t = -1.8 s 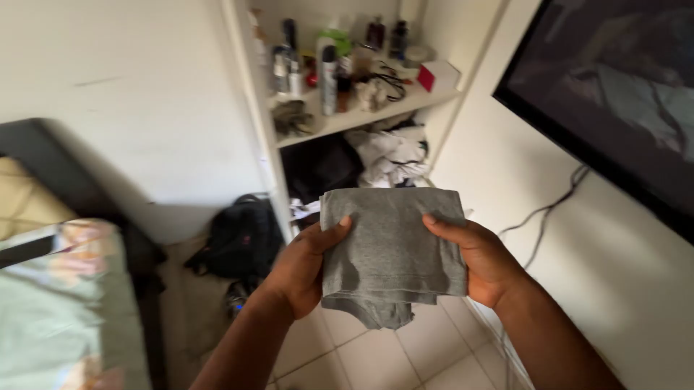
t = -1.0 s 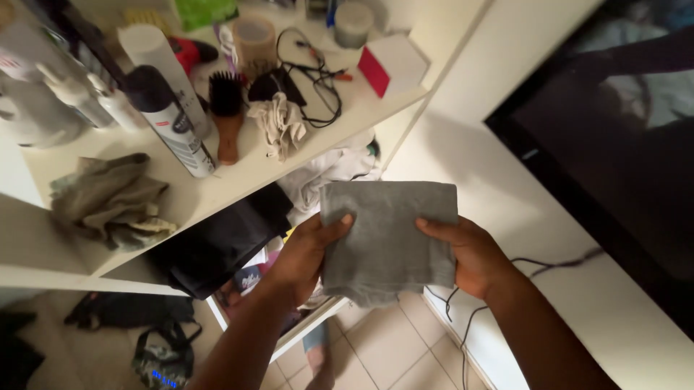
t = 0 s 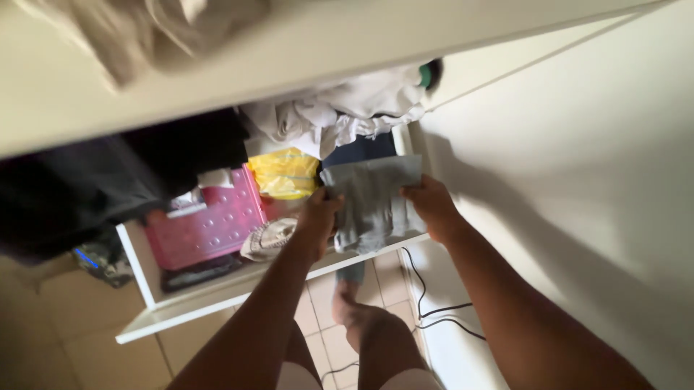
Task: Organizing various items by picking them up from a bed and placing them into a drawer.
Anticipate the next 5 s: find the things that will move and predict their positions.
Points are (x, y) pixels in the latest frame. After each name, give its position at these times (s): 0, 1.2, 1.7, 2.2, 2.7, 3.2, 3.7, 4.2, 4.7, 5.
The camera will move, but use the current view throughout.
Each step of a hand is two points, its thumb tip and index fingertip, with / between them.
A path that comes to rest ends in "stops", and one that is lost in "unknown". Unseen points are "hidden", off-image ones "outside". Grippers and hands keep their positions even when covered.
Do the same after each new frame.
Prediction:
left hand: (343, 198)/(335, 190) (275, 233)/(267, 205) unknown
right hand: (397, 194)/(400, 180) (341, 230)/(331, 212) unknown

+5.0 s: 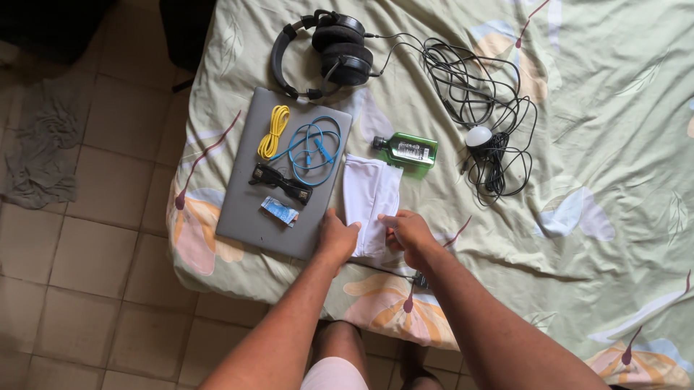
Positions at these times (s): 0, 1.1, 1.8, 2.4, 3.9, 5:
folded white garment: (371, 204) (616, 286) hidden hidden outside outside
left hand: (358, 223)/(334, 211) outside unknown
right hand: (378, 220)/(383, 219) outside unknown

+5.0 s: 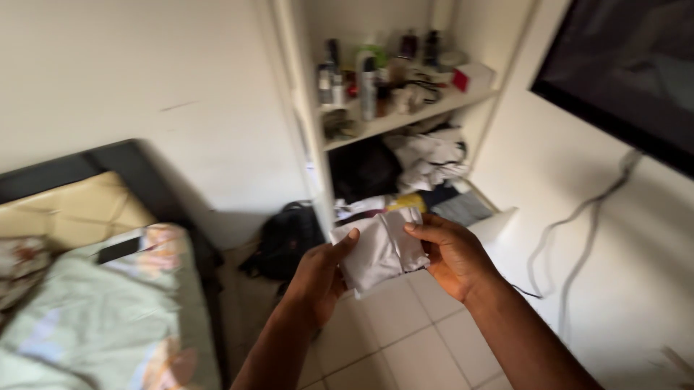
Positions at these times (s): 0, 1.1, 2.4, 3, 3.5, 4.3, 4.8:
folded white garment: (382, 250) (472, 172) (462, 211) stops
left hand: (357, 233)/(364, 243) (466, 115)/(474, 121) (432, 148)/(430, 158) (373, 138)/(363, 149) (333, 300)/(302, 306) unknown
right hand: (407, 229)/(406, 219) (497, 118)/(487, 120) (473, 185)/(472, 188) (393, 130)/(384, 137) (323, 214)/(303, 227) outside outside

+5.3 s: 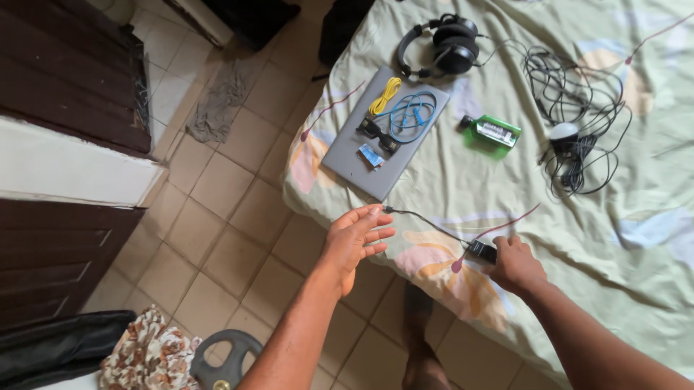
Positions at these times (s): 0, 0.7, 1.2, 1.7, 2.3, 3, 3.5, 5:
black USB hub with cable: (485, 252) (486, 215) (536, 183) outside hidden hidden outside outside
left hand: (379, 209)/(381, 207) (432, 205)/(427, 204) (442, 112)/(456, 117) outside unknown
right hand: (483, 271)/(496, 244) (490, 230)/(495, 209) (537, 210)/(541, 178) outside unknown

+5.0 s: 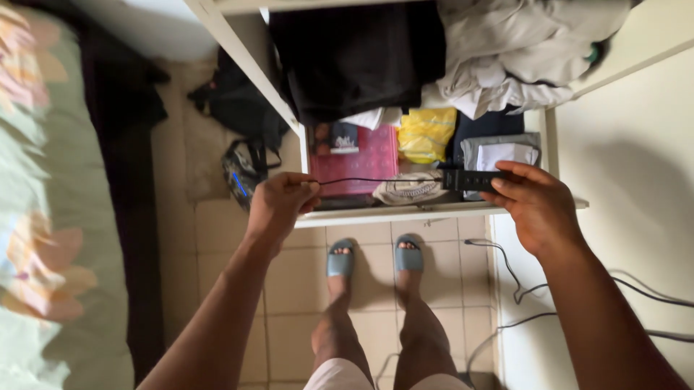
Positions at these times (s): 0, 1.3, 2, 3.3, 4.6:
black USB hub with cable: (476, 180) (436, 184) (449, 202) hidden hidden
left hand: (316, 187)/(315, 184) (331, 194)/(336, 192) (330, 200)/(326, 187) unknown
right hand: (495, 182)/(497, 166) (450, 186)/(455, 173) (488, 172)/(484, 155) unknown

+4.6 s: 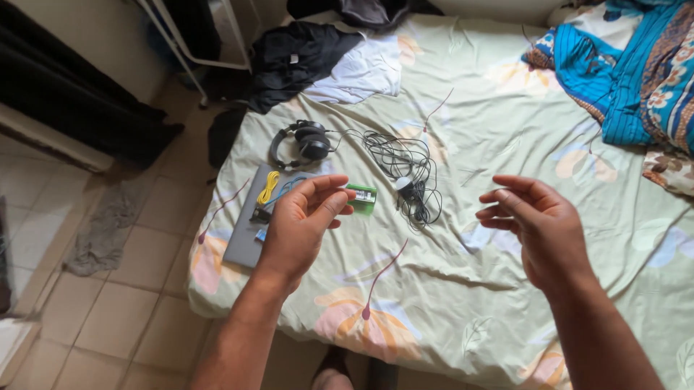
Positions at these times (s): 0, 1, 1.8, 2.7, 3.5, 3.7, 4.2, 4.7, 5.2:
light bulb with black cord: (411, 194) (411, 194) (423, 190) (504, 103) (667, 297) outside hidden hidden hidden
left hand: (344, 195)/(348, 183) (355, 145)/(356, 141) (369, 153)/(367, 151) (535, 63)/(452, 74) outside outside unknown
right hand: (496, 194)/(495, 181) (393, 182)/(439, 172) (420, 202)/(420, 200) (503, 134)/(500, 94) (669, 358)/outside outside unknown

